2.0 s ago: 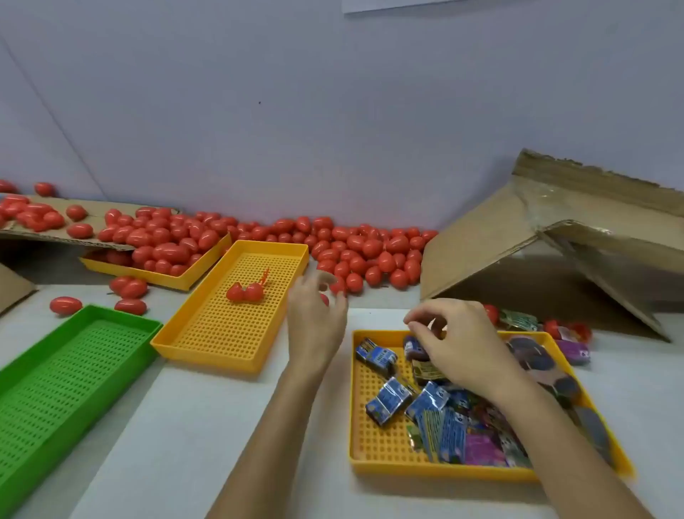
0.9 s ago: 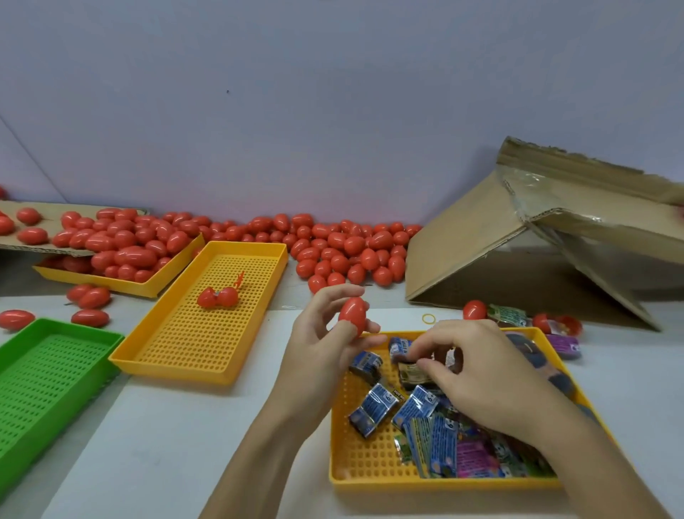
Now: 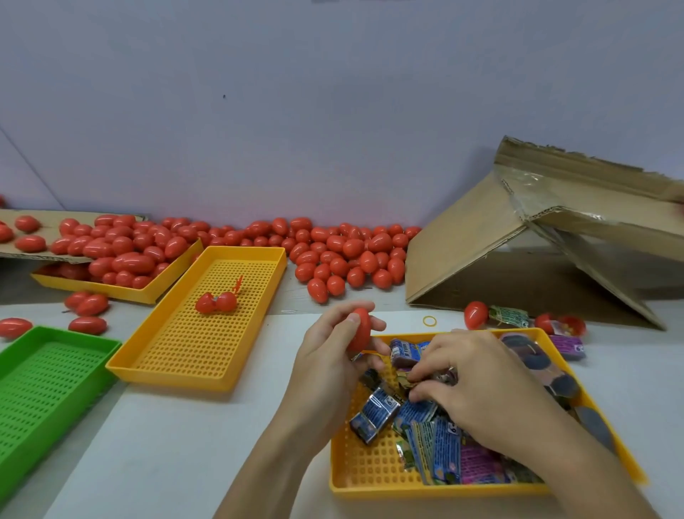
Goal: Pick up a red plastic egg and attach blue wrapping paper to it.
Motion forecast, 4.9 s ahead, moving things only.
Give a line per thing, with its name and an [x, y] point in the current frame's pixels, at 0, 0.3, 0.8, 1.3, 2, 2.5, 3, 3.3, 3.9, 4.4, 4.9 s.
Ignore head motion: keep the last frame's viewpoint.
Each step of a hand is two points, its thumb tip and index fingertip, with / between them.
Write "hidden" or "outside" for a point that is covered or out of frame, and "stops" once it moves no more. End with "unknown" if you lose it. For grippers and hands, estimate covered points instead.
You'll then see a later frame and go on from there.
red plastic egg: [358, 331] [359, 330] [358, 333] [369, 351] [359, 345] [390, 366] [371, 354] [366, 350] [372, 356] stops
blue wrapper sleeve: hidden [433, 373] [430, 337] [414, 348] [430, 356] [434, 338] [416, 335] [414, 339] [420, 344] [420, 346] [421, 337]
left hand: [356, 315]/[376, 304] [360, 315]/[378, 305] [379, 324]/[389, 312] [412, 336]/[414, 342] [402, 327]/[401, 344] [447, 374]/[427, 346] [415, 331]/[423, 335] [414, 329]/[413, 347] [423, 337]/[431, 357] [419, 333]/[421, 361] [418, 340]/[422, 325]
right hand: [403, 382]/[402, 377] [412, 372]/[407, 376] [438, 327]/[428, 322] [419, 330]/[413, 317] [429, 340]/[422, 308] [441, 320]/[438, 292] [436, 321]/[423, 312] [437, 323]/[419, 323] [440, 317]/[403, 318] [436, 328]/[413, 350] [432, 316]/[413, 338]

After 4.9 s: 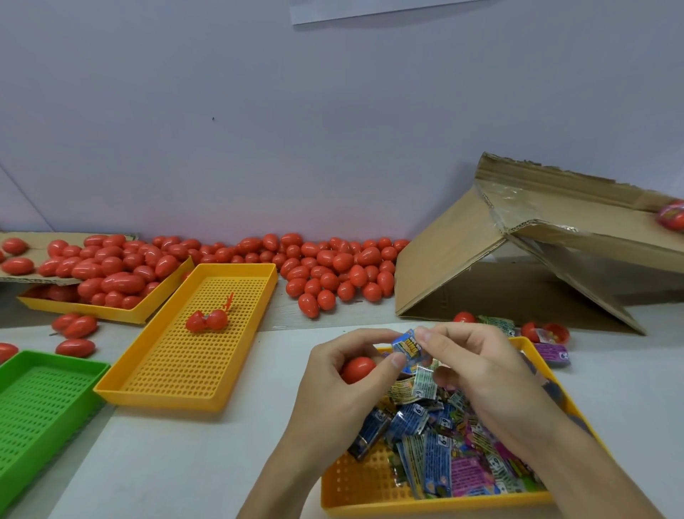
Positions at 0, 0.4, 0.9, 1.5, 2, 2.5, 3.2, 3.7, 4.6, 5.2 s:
red plastic egg: [358, 370] [353, 365] [349, 363] [349, 363] [362, 339] [382, 343] [382, 343] [385, 346] [390, 350] [396, 354]
blue wrapper sleeve: [407, 350] [405, 355] [400, 355] [396, 355] [425, 324] [410, 325] [401, 333] [403, 338] [408, 339] [412, 339]
left hand: [404, 353]/[408, 338] [390, 344]/[397, 345] [383, 338]/[393, 342] [383, 340]/[392, 344] [372, 340]/[379, 327] [379, 334]/[392, 330] [389, 341]/[389, 332] [394, 344]/[391, 332] [405, 356]/[394, 332] [414, 366]/[404, 341]
right hand: [417, 330]/[400, 351] [408, 329]/[410, 364] [416, 343]/[409, 367] [403, 341]/[395, 356] [435, 318]/[425, 321] [427, 330]/[411, 323] [416, 341]/[403, 325] [411, 341]/[410, 304] [415, 342]/[407, 306] [416, 340]/[407, 311]

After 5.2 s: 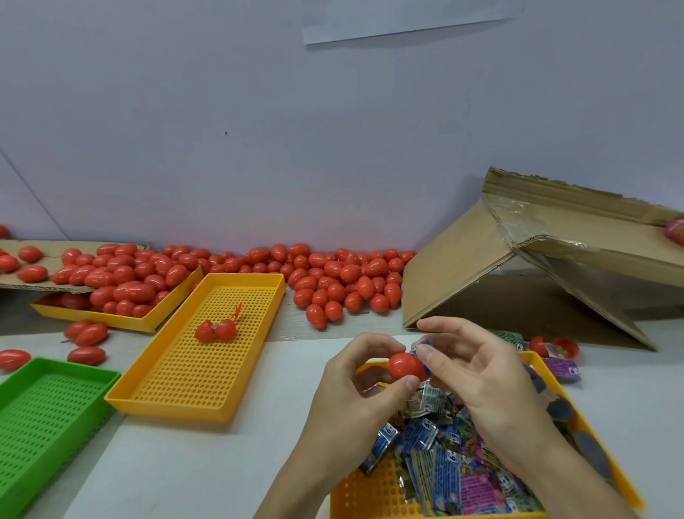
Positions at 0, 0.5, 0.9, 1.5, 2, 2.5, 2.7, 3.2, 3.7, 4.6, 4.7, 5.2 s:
red plastic egg: [405, 368] [406, 368] [405, 369] [398, 360] [396, 355] [393, 356] [391, 356] [394, 355] [394, 355] [393, 360] [394, 359] [404, 360]
blue wrapper sleeve: [421, 353] [424, 354] [423, 353] [412, 351] [407, 341] [396, 341] [393, 340] [402, 345] [401, 345] [394, 357] [394, 356] [406, 357]
left hand: [423, 380]/[413, 355] [421, 377]/[413, 354] [422, 380]/[414, 354] [416, 368]/[415, 342] [407, 354]/[401, 332] [390, 341]/[398, 331] [393, 336]/[399, 326] [406, 356]/[401, 346] [404, 352]/[415, 340] [416, 356]/[428, 370] [413, 353]/[429, 360] [400, 346]/[428, 364]
right hand: [425, 354]/[416, 325] [424, 355]/[409, 345] [423, 357]/[407, 345] [415, 348]/[408, 319] [391, 380]/[403, 334] [397, 366]/[400, 329] [393, 372]/[396, 332] [396, 380]/[401, 340] [396, 381]/[398, 336] [394, 394]/[387, 338] [386, 391]/[387, 340] [389, 386]/[394, 336]

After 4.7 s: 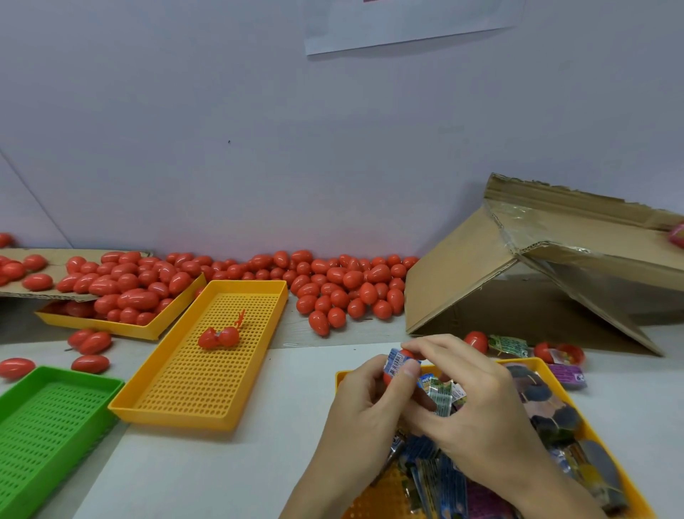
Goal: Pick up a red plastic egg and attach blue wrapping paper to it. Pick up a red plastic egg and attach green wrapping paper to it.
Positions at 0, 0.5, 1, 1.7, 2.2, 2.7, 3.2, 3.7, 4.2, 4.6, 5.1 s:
red plastic egg: [399, 367] [408, 367] [407, 366] [402, 380] [412, 370] [408, 364] [407, 360] [393, 352] [527, 201] hidden hidden
blue wrapper sleeve: [399, 364] [410, 365] [407, 363] [401, 378] [412, 369] [408, 362] [406, 360] [393, 352] hidden hidden hidden
left hand: [418, 361]/[433, 368] [404, 354]/[433, 372] [391, 350]/[425, 350] [413, 357]/[434, 377] [422, 358]/[432, 370] [394, 354]/[426, 369] [407, 353]/[415, 358] [383, 349]/[404, 351] [555, 167]/[522, 199] [388, 297]/[392, 289] [388, 292]/[382, 288]
right hand: [391, 399]/[391, 347] [394, 394]/[398, 343] [399, 393]/[398, 337] [394, 405]/[387, 350] [406, 393]/[396, 344] [401, 392]/[398, 336] [403, 382]/[395, 343] [428, 359]/[417, 321] [445, 344]/[432, 317] [444, 344]/[433, 327] [432, 374]/[420, 367]

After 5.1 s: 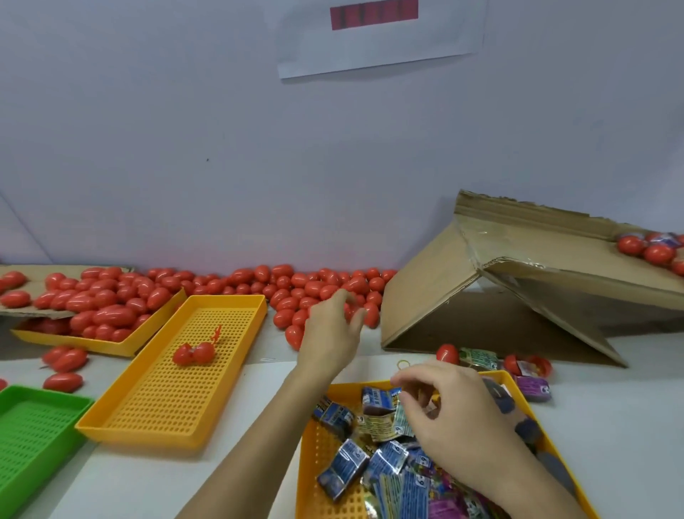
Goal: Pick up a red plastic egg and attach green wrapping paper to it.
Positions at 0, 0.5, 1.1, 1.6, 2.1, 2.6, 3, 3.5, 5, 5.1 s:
red plastic egg: hidden [344, 356] [338, 392] [349, 398] [344, 398] [335, 389] [324, 385] [330, 389] [350, 379] [350, 372]
green wrapper sleeve: hidden hidden [395, 387] [397, 391] [391, 382] [371, 375] [371, 365] [376, 371] [403, 359] [410, 351]
left hand: [360, 306]/[355, 302] [347, 357]/[342, 343] [387, 376]/[386, 390] [395, 385]/[395, 386] [390, 377]/[394, 383] [367, 372]/[374, 381] [364, 369]/[376, 384] [374, 373]/[383, 390] [369, 386]/[365, 363] [366, 376]/[363, 364]
right hand: [397, 388]/[385, 382] [395, 401]/[390, 363] [404, 368]/[391, 356] [401, 382]/[402, 344] [398, 373]/[396, 341] [394, 372]/[394, 340] [392, 373]/[381, 365] [374, 388]/[369, 379] [408, 358]/[400, 365] [416, 352]/[409, 353]

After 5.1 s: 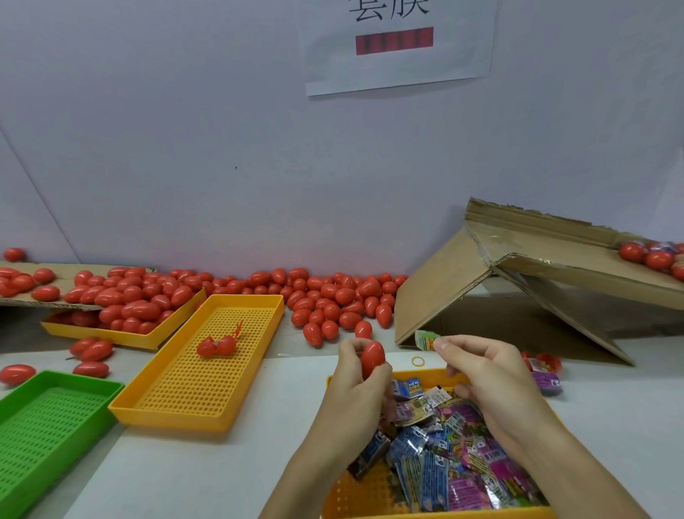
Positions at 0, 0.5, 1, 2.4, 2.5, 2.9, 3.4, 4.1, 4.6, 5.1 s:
red plastic egg: [372, 358] [389, 357] [393, 358] [401, 364] [400, 362] [399, 365] [395, 362] [388, 373] [396, 366] [398, 364]
green wrapper sleeve: [427, 340] [416, 335] [408, 342] [414, 352] [412, 351] [404, 349] [400, 350] [392, 364] [402, 353] [404, 350]
left hand: [387, 362]/[384, 351] [411, 367]/[396, 343] [411, 361]/[390, 333] [412, 368]/[414, 342] [410, 354]/[415, 339] [395, 345]/[404, 345] [413, 357]/[403, 342] [412, 366]/[421, 384] [394, 333]/[428, 368] [390, 333]/[426, 368]
right hand: [434, 341]/[426, 342] [423, 342]/[420, 337] [413, 353]/[418, 338] [414, 363]/[403, 338] [409, 363]/[403, 335] [394, 379]/[401, 344] [394, 384]/[393, 338] [392, 397]/[381, 348] [384, 384]/[384, 339] [384, 386]/[385, 347]

